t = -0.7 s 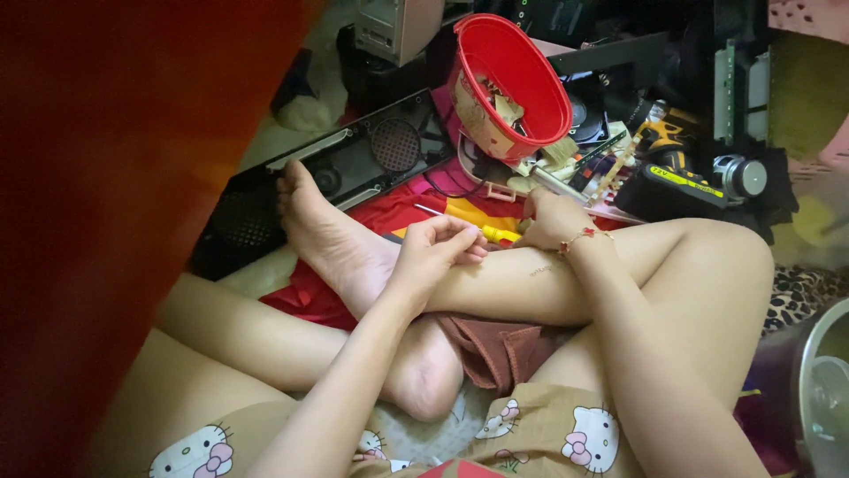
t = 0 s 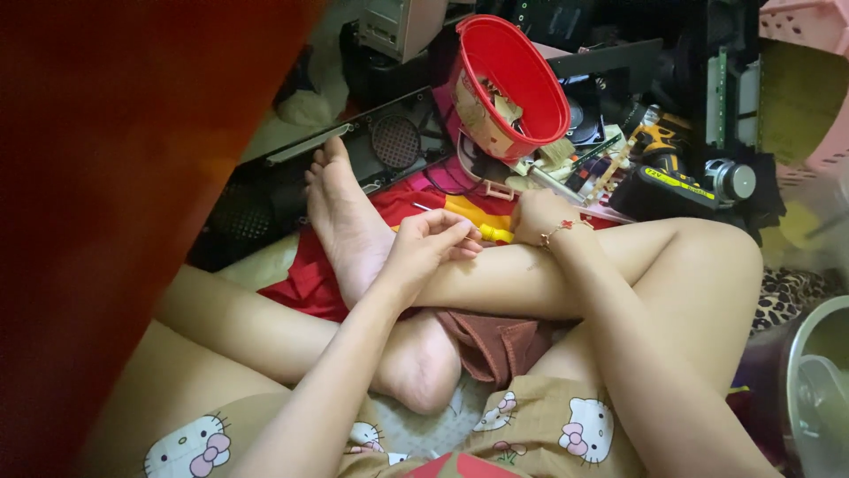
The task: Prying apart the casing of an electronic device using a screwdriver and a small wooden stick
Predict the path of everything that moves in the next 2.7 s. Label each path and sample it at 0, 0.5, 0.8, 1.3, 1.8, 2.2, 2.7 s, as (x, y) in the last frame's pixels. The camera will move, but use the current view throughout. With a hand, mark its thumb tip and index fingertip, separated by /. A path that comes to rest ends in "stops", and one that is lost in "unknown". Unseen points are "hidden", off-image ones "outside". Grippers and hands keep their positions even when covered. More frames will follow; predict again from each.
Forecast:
yellow and red screwdriver: (487, 232) (488, 204) (530, 195) (561, 176) (479, 219) (454, 209) (482, 186)
left hand: (468, 225)/(474, 226) (469, 216)/(470, 216) (456, 203)/(461, 202) (459, 202)/(468, 198) (456, 206)/(465, 190) (466, 210)/(470, 188) (468, 185)/(478, 172)
right hand: (511, 238)/(512, 229) (524, 214)/(524, 188) (573, 175)/(575, 161) (624, 164)/(609, 176) (539, 213)/(525, 206) (499, 234)/(491, 210) (454, 229)/(463, 223)

